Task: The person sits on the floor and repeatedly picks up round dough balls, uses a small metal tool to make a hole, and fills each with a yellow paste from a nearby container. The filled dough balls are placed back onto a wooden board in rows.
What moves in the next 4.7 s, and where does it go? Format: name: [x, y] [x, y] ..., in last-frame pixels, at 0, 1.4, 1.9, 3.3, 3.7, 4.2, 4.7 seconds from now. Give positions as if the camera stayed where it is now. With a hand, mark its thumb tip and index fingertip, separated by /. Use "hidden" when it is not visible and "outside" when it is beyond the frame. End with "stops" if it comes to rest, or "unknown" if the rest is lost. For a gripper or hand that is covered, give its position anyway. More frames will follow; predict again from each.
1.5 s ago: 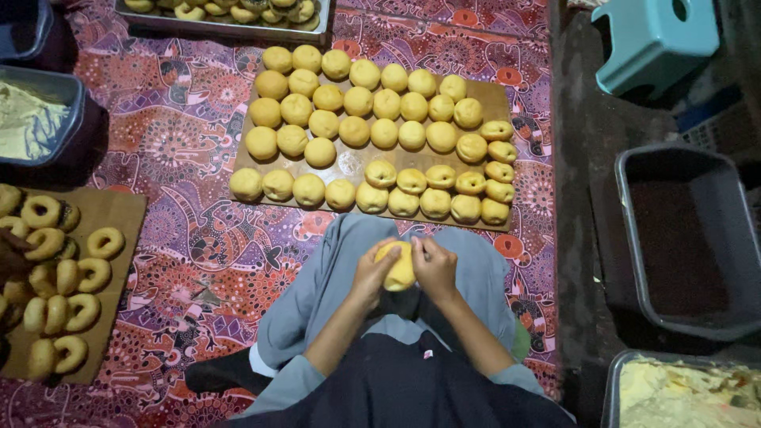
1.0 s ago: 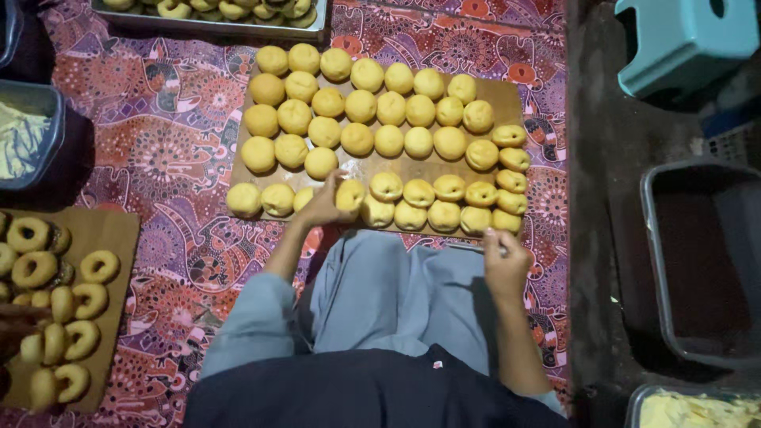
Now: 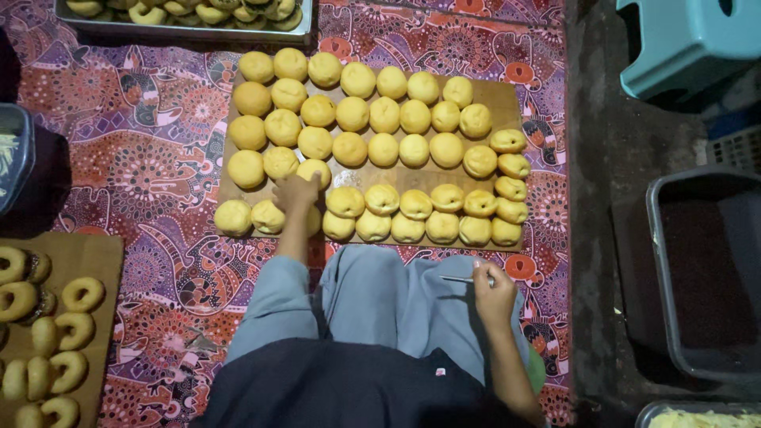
small metal tool: [461, 279] [437, 314] [432, 314] [462, 252] [465, 253] [458, 257] [407, 268]
round yellow dough ball: [313, 175] [404, 323] [400, 330] [303, 192] [311, 192] [304, 194] [304, 194]
round yellow dough ball: [279, 163] [279, 163] [279, 163] [279, 163] [279, 163] [289, 152] [351, 256]
left hand: [316, 175]/[292, 177] [411, 296]/[409, 277] [410, 302]/[409, 288] [309, 204]/[314, 183] [302, 192]/[309, 176] [302, 152]/[274, 142] [332, 241]/[347, 227]
right hand: [477, 263]/[477, 274] [432, 309]/[436, 316] [423, 306]/[424, 318] [478, 236]/[473, 248] [484, 238]/[478, 252] [477, 241]/[471, 253] [418, 265]/[419, 267]

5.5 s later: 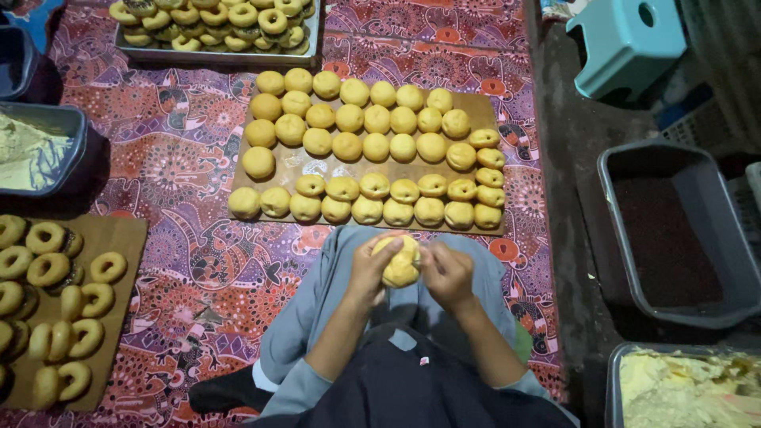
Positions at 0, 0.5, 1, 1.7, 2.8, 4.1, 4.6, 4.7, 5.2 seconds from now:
small metal tool: [422, 258] hidden hidden hidden [412, 225] [415, 271] [415, 254] [415, 251] [415, 237]
round yellow dough ball: [398, 260] [398, 274] [380, 266] [289, 184] [284, 177] stops
round yellow dough ball: [258, 163] [258, 163] [258, 163] [258, 163] [268, 163] [396, 271] [391, 276] [386, 273] [273, 192]
left hand: [400, 243]/[405, 236] [401, 250]/[404, 244] [371, 244]/[376, 240] [292, 201]/[295, 172] [258, 155]/[249, 153] [379, 250]/[393, 248] [382, 254]/[392, 251] [385, 258]/[385, 246] [276, 203]/[270, 176]
right hand: [425, 248]/[427, 257] [411, 252]/[412, 264] [388, 244]/[389, 251] [402, 190]/[402, 199] [419, 208]/[419, 213] [424, 261]/[422, 267] [407, 256]/[407, 262] [402, 252]/[404, 259] [428, 223]/[427, 225]

